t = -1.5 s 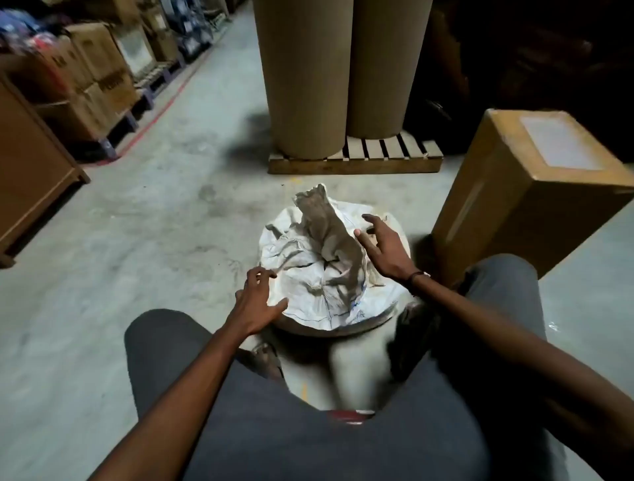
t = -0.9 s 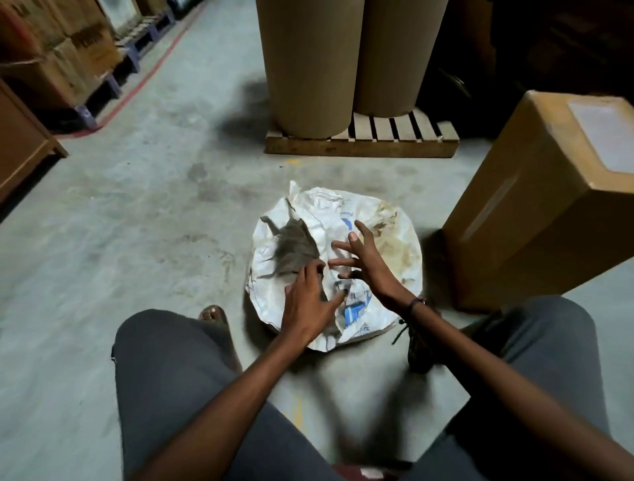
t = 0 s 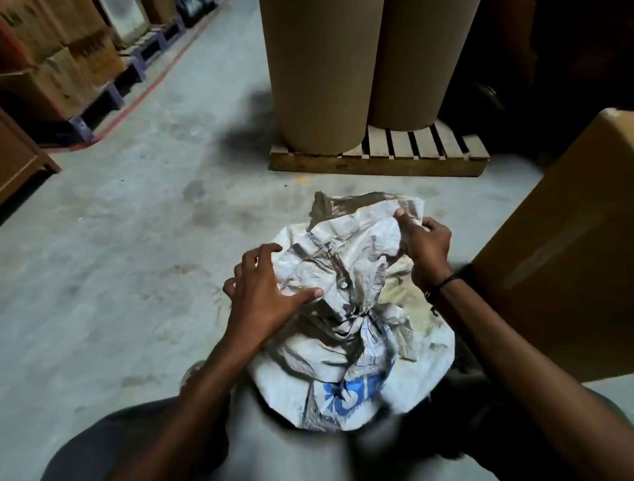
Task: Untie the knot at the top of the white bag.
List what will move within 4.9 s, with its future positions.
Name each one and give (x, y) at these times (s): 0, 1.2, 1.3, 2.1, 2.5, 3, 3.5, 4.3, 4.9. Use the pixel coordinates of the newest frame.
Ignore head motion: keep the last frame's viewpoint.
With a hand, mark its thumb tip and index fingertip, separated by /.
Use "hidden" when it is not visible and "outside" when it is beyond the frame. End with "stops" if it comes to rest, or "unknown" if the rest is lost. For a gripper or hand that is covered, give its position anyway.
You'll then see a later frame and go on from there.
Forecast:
white woven sack with blue print: (349, 322) (350, 305) (347, 306) (346, 303) (344, 303) (347, 305) (349, 310) (349, 300) (350, 298)
thin black tie cord: (361, 313) hidden hidden hidden hidden hidden hidden hidden (354, 265)
left hand: (321, 287)/(285, 255) (375, 241)/(326, 219) (385, 243)/(336, 224) (391, 233)/(359, 194) (400, 235)/(349, 206) (357, 194)/(343, 187) (368, 245)/(354, 249) (347, 260)/(335, 224) (339, 264)/(353, 258)
right hand: (400, 209)/(405, 222) (389, 193)/(413, 169) (381, 189)/(399, 168) (385, 188)/(352, 195) (377, 203)/(371, 178) (379, 195)/(377, 194) (395, 173)/(379, 179) (369, 252)/(351, 224) (371, 280)/(365, 271)

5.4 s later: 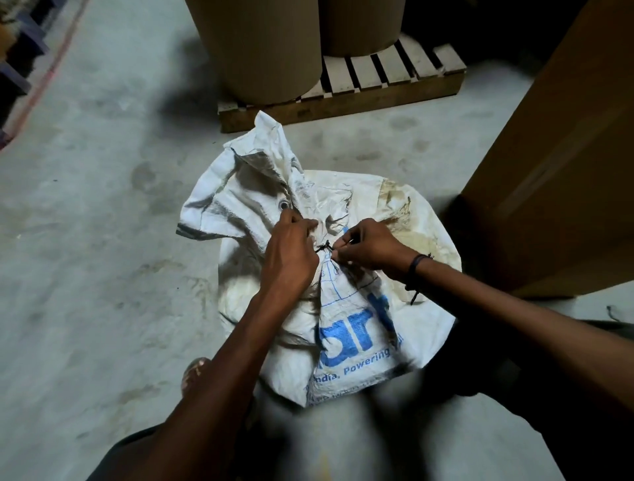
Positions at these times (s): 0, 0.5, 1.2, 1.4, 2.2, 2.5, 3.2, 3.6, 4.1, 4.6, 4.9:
white woven sack with blue print: (335, 273) (332, 278) (321, 281) (320, 281) (325, 280) (321, 281) (320, 283) (313, 284) stops
thin black tie cord: (326, 248) (317, 269) (301, 283) (301, 284) (305, 282) (302, 284) (304, 291) (293, 278) (286, 279) stops
left hand: (308, 238)/(314, 222) (303, 257)/(304, 255) (282, 271)/(287, 266) (285, 275)/(291, 262) (314, 288)/(310, 291) (317, 290)/(318, 292) (316, 297)/(312, 301) (303, 285)/(299, 289) (296, 285)/(298, 289) (300, 291)/(297, 290) (297, 286)/(294, 287)
right hand: (339, 256)/(341, 255) (328, 275)/(327, 266) (307, 273)/(305, 275) (310, 271)/(304, 271) (314, 269)/(300, 270) (313, 274)/(294, 269) (317, 278)/(304, 273) (308, 269)/(293, 264) (305, 270)/(289, 266) stops

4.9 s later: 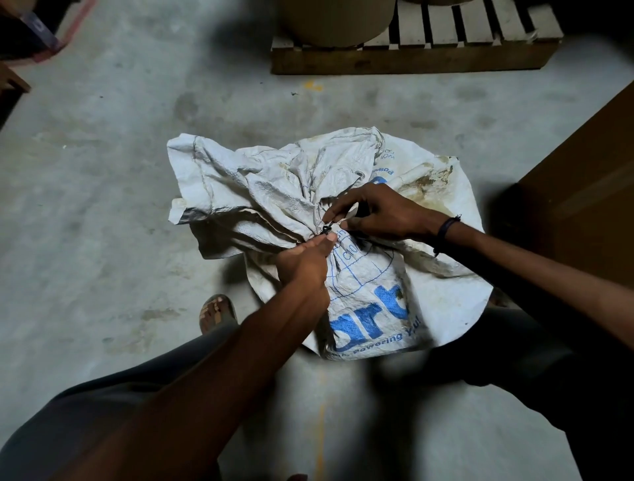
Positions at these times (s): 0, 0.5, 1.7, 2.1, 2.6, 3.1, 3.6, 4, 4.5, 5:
thin black tie cord: (327, 228) (327, 229) (326, 226) (327, 234) (324, 234) (322, 230) (323, 236) stops
left hand: (337, 239)/(333, 239) (337, 239)/(332, 240) (325, 234)/(326, 241) (329, 241)/(330, 242) (330, 244)/(325, 244) (323, 241)/(322, 238) (324, 245)/(322, 243) (309, 248)/(314, 238) (332, 245)/(313, 235) (323, 248)/(298, 234)
right hand: (350, 222)/(331, 219) (332, 224)/(326, 219) (335, 221)/(328, 223) (335, 227)/(326, 226) (332, 226)/(324, 223) (328, 225)/(322, 223) (322, 230)/(321, 233) (338, 229)/(335, 230) (339, 227)/(334, 229) (339, 232)/(327, 232)

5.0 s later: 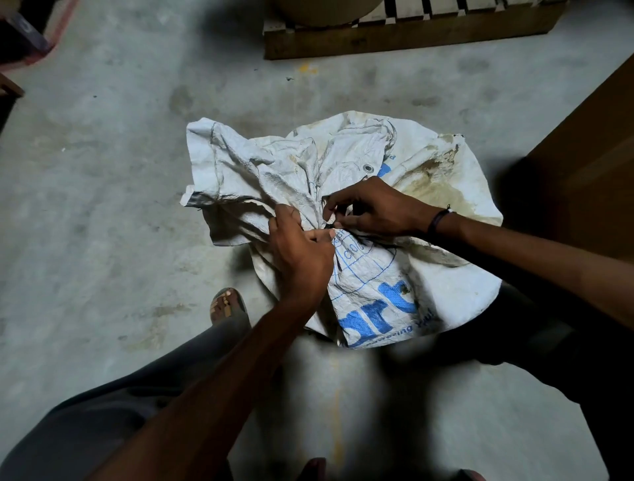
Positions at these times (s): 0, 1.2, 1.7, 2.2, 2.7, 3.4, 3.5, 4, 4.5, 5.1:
thin black tie cord: (329, 226) (327, 236) (333, 229) (335, 223) (353, 207) (353, 209) (352, 210) (340, 220) (330, 221) (328, 205)
left hand: (329, 235)/(302, 222) (326, 243)/(299, 234) (334, 238)/(321, 227) (335, 234)/(330, 224) (332, 229)/(344, 215) (344, 231)/(347, 224) (354, 224)/(344, 226) (324, 232)/(319, 225) (317, 216)/(305, 211) (320, 204)/(291, 199)
right hand: (344, 218)/(332, 218) (329, 228)/(324, 232) (340, 211)/(341, 216) (351, 224)/(342, 213) (371, 211)/(365, 195) (379, 197)/(381, 184) (379, 197)/(379, 187) (373, 201)/(357, 199) (346, 214)/(338, 215) (347, 205)/(327, 204)

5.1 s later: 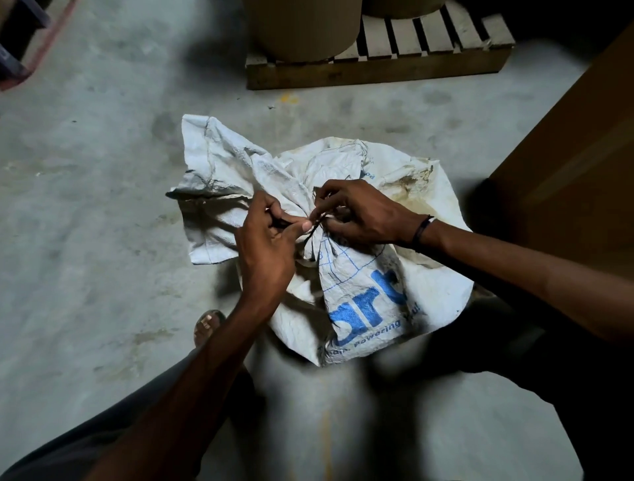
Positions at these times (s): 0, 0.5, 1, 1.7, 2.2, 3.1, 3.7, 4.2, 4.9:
white woven sack with blue print: (340, 246) (344, 246) (344, 247) (344, 246) (346, 244) (349, 245) (352, 241) (348, 228) (348, 232)
thin black tie cord: (314, 224) (320, 227) (324, 233) (326, 232) (326, 228) (334, 230) (338, 227) (341, 211) (339, 209)
left hand: (307, 224)/(280, 220) (312, 232)/(290, 225) (316, 244)/(311, 251) (317, 250)/(310, 247) (320, 236)/(304, 239) (327, 243)/(313, 236) (335, 241)/(312, 217) (338, 220)/(317, 205) (334, 220)/(318, 209)
right hand: (332, 224)/(313, 224) (333, 230)/(319, 221) (338, 236)/(320, 228) (335, 236)/(327, 219) (337, 233)/(332, 208) (352, 221)/(348, 224) (349, 225)/(348, 222) (354, 208)/(349, 212) (356, 208)/(351, 202)

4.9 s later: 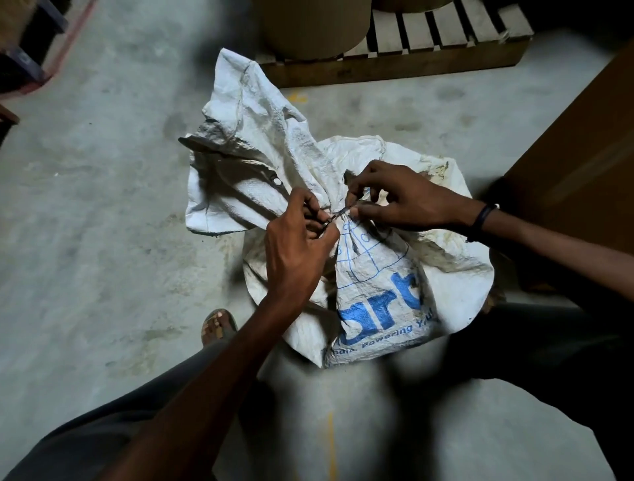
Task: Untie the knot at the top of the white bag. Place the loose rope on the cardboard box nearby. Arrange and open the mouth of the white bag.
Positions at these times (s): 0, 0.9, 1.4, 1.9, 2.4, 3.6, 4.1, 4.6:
white woven sack with blue print: (354, 233) (353, 247) (356, 262) (356, 262) (356, 262) (356, 262) (356, 262) (355, 253)
thin black tie cord: (340, 212) (339, 229) (358, 282) (609, 257) outside outside outside hidden
left hand: (335, 223)/(319, 212) (336, 234)/(324, 223) (290, 281)/(273, 274) (411, 272)/(410, 259) (486, 273)/(513, 275) outside (280, 245)/(277, 227) (242, 219)/(216, 208)
right hand: (359, 210)/(354, 205) (346, 270)/(330, 232) (413, 309)/(412, 307) outside outside outside (444, 256)/(442, 239) (347, 250)/(342, 230)

